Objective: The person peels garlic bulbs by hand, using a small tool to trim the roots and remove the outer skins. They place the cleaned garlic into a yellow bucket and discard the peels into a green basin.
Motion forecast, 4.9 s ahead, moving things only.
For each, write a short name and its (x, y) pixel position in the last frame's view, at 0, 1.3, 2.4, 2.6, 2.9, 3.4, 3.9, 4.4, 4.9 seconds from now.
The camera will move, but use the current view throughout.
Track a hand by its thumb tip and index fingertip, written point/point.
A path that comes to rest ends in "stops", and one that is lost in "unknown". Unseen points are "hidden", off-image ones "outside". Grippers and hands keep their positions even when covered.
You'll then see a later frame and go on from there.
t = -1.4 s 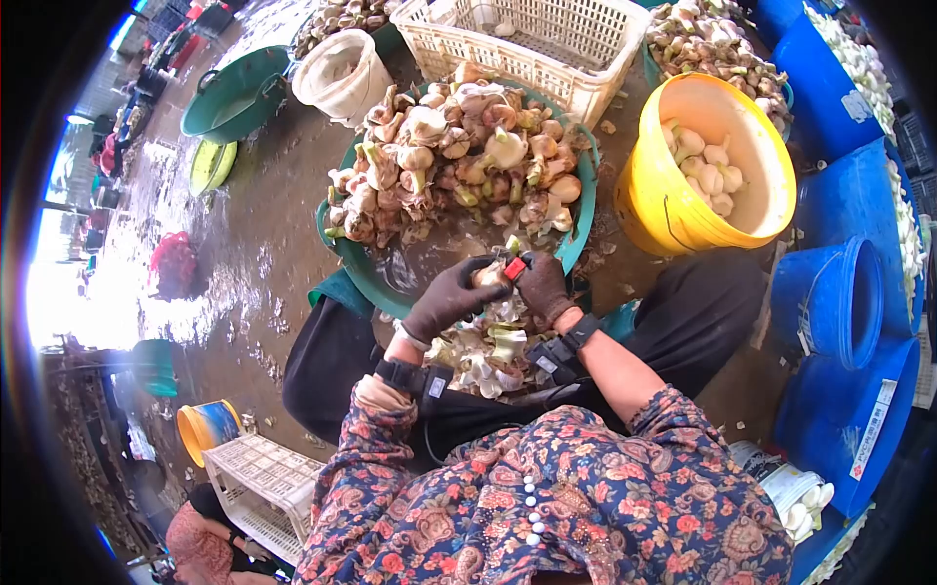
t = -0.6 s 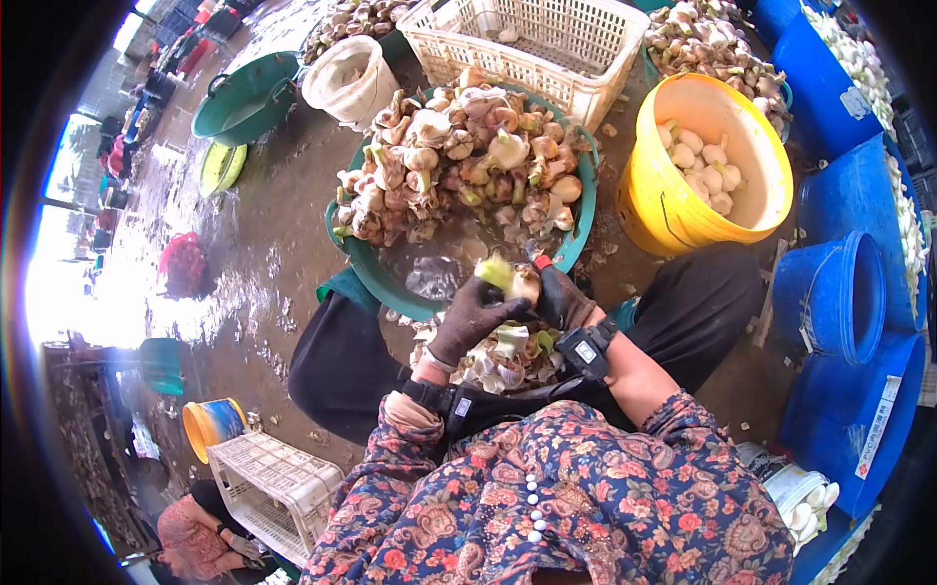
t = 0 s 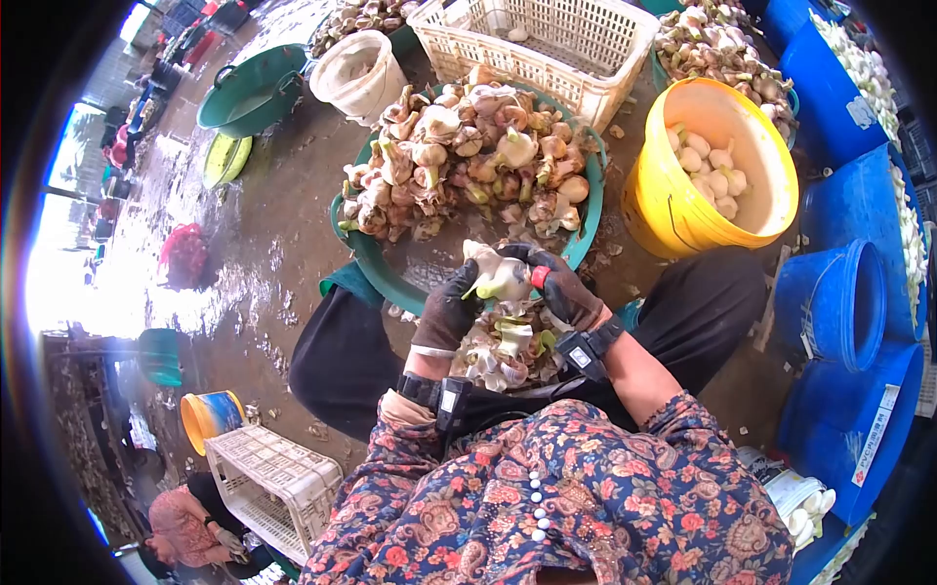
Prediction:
small red-handled trimming tool: (539, 276) (550, 257) (568, 249) (548, 264) (551, 274) (539, 278) (529, 299) (546, 271) (556, 270)
garlic bulb with green stem: (507, 278) (527, 266) hidden hidden hidden hidden hidden hidden hidden
small pinkish garlic bulb: hidden hidden (543, 253) (527, 268) (514, 271) (509, 285) (507, 272) (506, 274) (517, 265)
left hand: (482, 289)/(481, 265) (506, 359)/(501, 350) (545, 268)/(543, 237) (544, 288)/(534, 248) (521, 289)/(517, 271) (511, 289)/(511, 278) (492, 280)/(487, 266) (462, 277)/(470, 268) (510, 287)/(497, 270)
right hand: (519, 274)/(501, 249) (544, 246)/(521, 246) (560, 240)/(558, 260) (537, 259)/(543, 268) (536, 264)/(533, 281) (517, 272)/(506, 289) (517, 287)/(525, 243) (527, 262)/(520, 275) (546, 254)/(524, 264)

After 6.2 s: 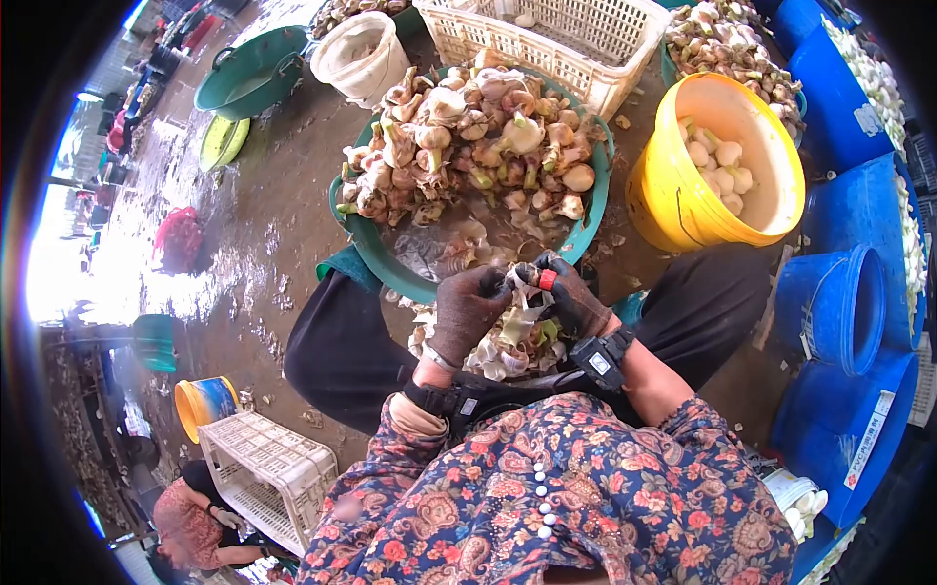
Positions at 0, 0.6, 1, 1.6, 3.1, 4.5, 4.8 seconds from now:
small red-handled trimming tool: (546, 279) (539, 286) (544, 283) (555, 280) (556, 263) (559, 260) (556, 271)
small pinkish garlic bulb: (521, 278) (511, 294) (507, 290) (511, 286) (332, 67) hidden hidden
left hand: (511, 288)/(504, 279) (501, 297)/(502, 286) (484, 284)/(490, 283) (484, 264)/(489, 270) (384, 95)/(391, 89) (538, 276)/(532, 238) (525, 280)/(517, 249)
right hand: (527, 267)/(526, 276) (505, 297)/(495, 303) (518, 272)/(499, 288) (529, 303)/(507, 274) (549, 252)/(533, 269) (548, 248)/(544, 259) (540, 257)/(532, 265)

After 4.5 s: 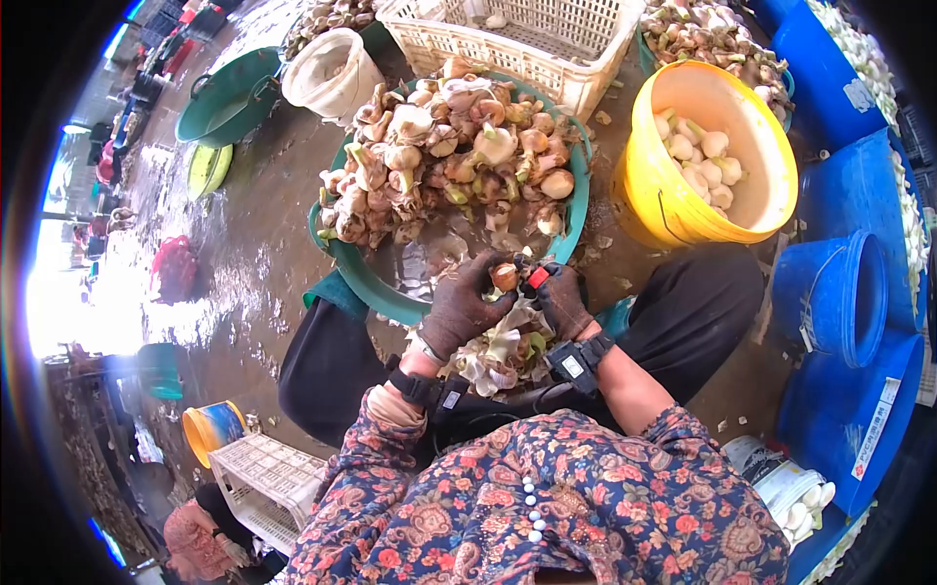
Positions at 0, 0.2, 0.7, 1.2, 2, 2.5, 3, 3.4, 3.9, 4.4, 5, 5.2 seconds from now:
small red-handled trimming tool: (537, 276) (534, 288) (533, 287) (523, 304) (516, 326) (519, 308) (520, 309) (524, 305) (545, 275) (540, 277) (534, 313) (546, 310)
small garlic bulb with long thin stem: (504, 276) (493, 284) (504, 288) (491, 307) (481, 310) (484, 305) (482, 313) (508, 328) (537, 300) (531, 296) (531, 321) (531, 333)
small split garlic bulb: hidden hidden hidden hidden hidden hidden hidden hidden hidden (510, 266) (507, 301) (501, 310)
left hand: (514, 297)/(505, 258) (501, 302)/(491, 269) (498, 306)/(484, 264) (483, 298)/(482, 293) (470, 296)/(478, 294) (476, 307)/(467, 284) (447, 287)/(453, 276) (462, 299)/(450, 291) (519, 220)/(492, 221) (502, 278)/(492, 247) (481, 299)/(475, 295) (458, 295)/(459, 285)
right hand: (524, 265)/(521, 276) (515, 276)/(509, 284) (524, 280)/(500, 287) (501, 303)/(491, 307) (491, 328)/(478, 296) (493, 311)/(482, 307) (493, 320)/(475, 312) (512, 298)/(486, 303) (532, 268)/(516, 277) (520, 277)/(506, 259) (510, 306)/(502, 282) (521, 302)/(493, 287)

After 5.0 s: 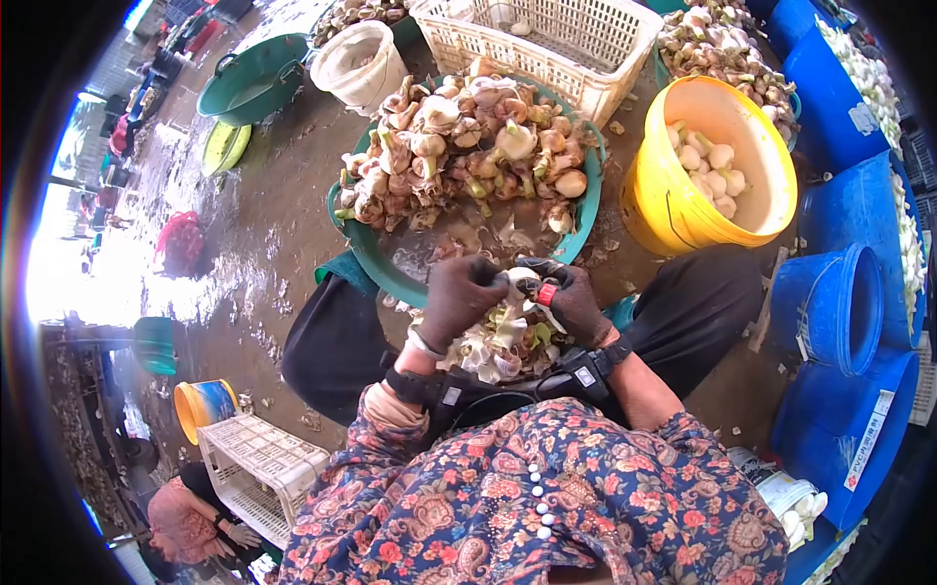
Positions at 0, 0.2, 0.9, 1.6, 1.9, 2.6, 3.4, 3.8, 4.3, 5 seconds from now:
small red-handled trimming tool: (546, 294) (561, 288) (533, 287) (544, 282) (552, 273) (546, 279) (558, 262) (558, 263) (565, 261) (573, 257)
small garlic bulb with long thin stem: (544, 300) (544, 309) (535, 307) (526, 307) (524, 299) (535, 299) (548, 292) (551, 292) (554, 289) (562, 285)
small split garlic bulb: (521, 281) (518, 285) (506, 276) (504, 284) (510, 267) (372, 135) hidden hidden hidden hidden
left hand: (497, 276)/(491, 274) (476, 272)/(476, 264) (497, 283)/(493, 276) (462, 266)/(468, 263) (452, 271)/(441, 259) (357, 157)/(391, 146) (496, 291)/(500, 279) (477, 261)/(461, 243) (530, 286)/(531, 266) (481, 259)/(464, 252)
right hand: (525, 285)/(518, 264) (538, 277)/(510, 264) (514, 284)/(509, 287) (509, 298)/(492, 281) (509, 318)/(501, 268) (539, 271)/(516, 280) (547, 252)/(531, 263) (549, 255)/(540, 265) (558, 259)/(545, 261) (562, 255)/(548, 254)

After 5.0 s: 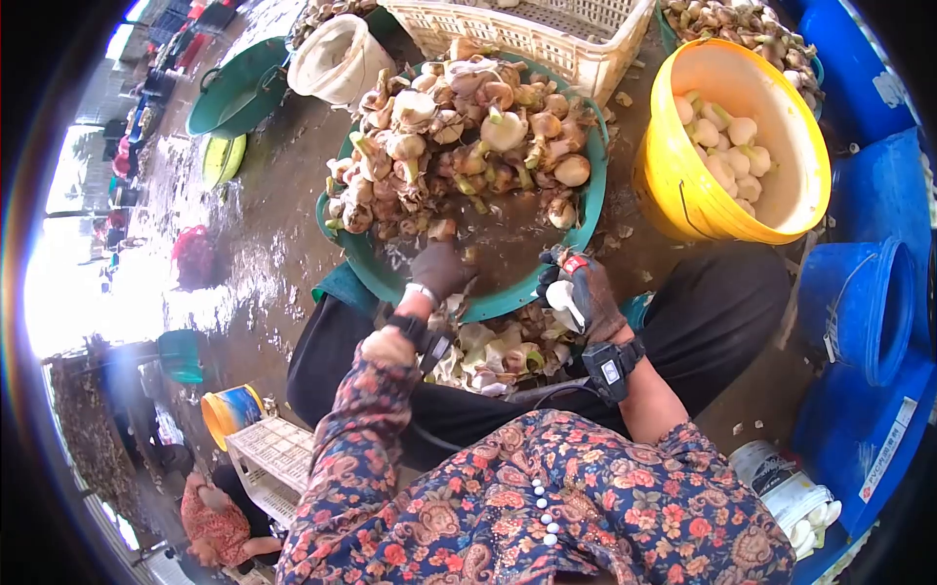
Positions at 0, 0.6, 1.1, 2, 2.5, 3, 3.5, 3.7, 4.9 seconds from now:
small red-handled trimming tool: (572, 263) (537, 287) (546, 289) (533, 327) (545, 308) (574, 302) (671, 185) (566, 262) (520, 276)
small garlic bulb with long thin stem: (561, 295) (545, 310) (543, 320) (540, 343) (536, 335) (551, 334) (646, 229) (544, 282) hidden
round garlic bulb: (442, 231) (504, 288) (493, 295) (495, 306) (506, 300) (519, 295) (759, 71) (709, 103) (709, 103)
left hand: (476, 264)/(459, 256) (520, 309)/(513, 277) (507, 328)/(503, 288) (476, 305)/(474, 290) (465, 299)/(465, 271) (394, 285)/(393, 264) (475, 266)/(458, 244) (491, 260)/(482, 239) (472, 300)/(477, 283)
right hand: (558, 263)/(545, 259) (518, 282)/(521, 283) (527, 286)/(516, 288) (507, 330)/(492, 286) (523, 306)/(499, 300) (548, 294)/(504, 289) (653, 188)/(613, 180) (559, 252)/(540, 257) (503, 265)/(499, 274)

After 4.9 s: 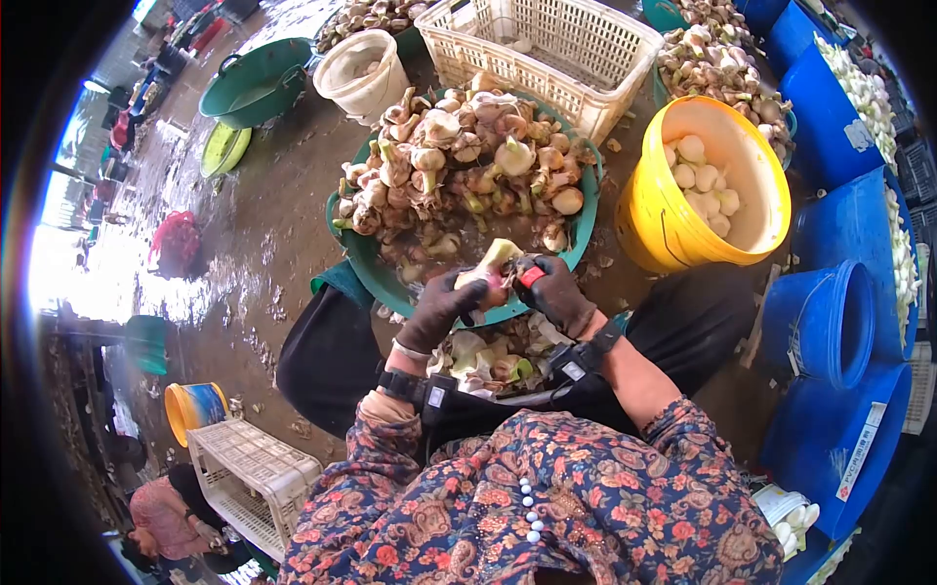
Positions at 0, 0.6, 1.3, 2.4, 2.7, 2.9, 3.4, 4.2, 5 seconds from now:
small red-handled trimming tool: (530, 275) (528, 287) (539, 278) (537, 287) (598, 259) (572, 254) (562, 254) hidden (564, 269)
large purple-streaked garlic bulb: (488, 284) (504, 286) (524, 302) (499, 299) (562, 262) (539, 265) (536, 279) stops
left hand: (488, 290)/(490, 279) (510, 302)/(498, 280) (510, 304)/(496, 267) (469, 284)/(481, 282) (409, 292)/(418, 285) (470, 315)/(464, 295) (516, 341)/(512, 329) (475, 324)/(466, 327) (478, 260)/(479, 252)
right hand: (517, 263)/(511, 272) (515, 276)/(511, 279) (526, 269)/(508, 285) (515, 285)/(511, 278) (587, 243)/(564, 263) (564, 242)/(565, 243) (547, 248)/(551, 255) (540, 267)/(534, 276) (562, 257)/(547, 280)

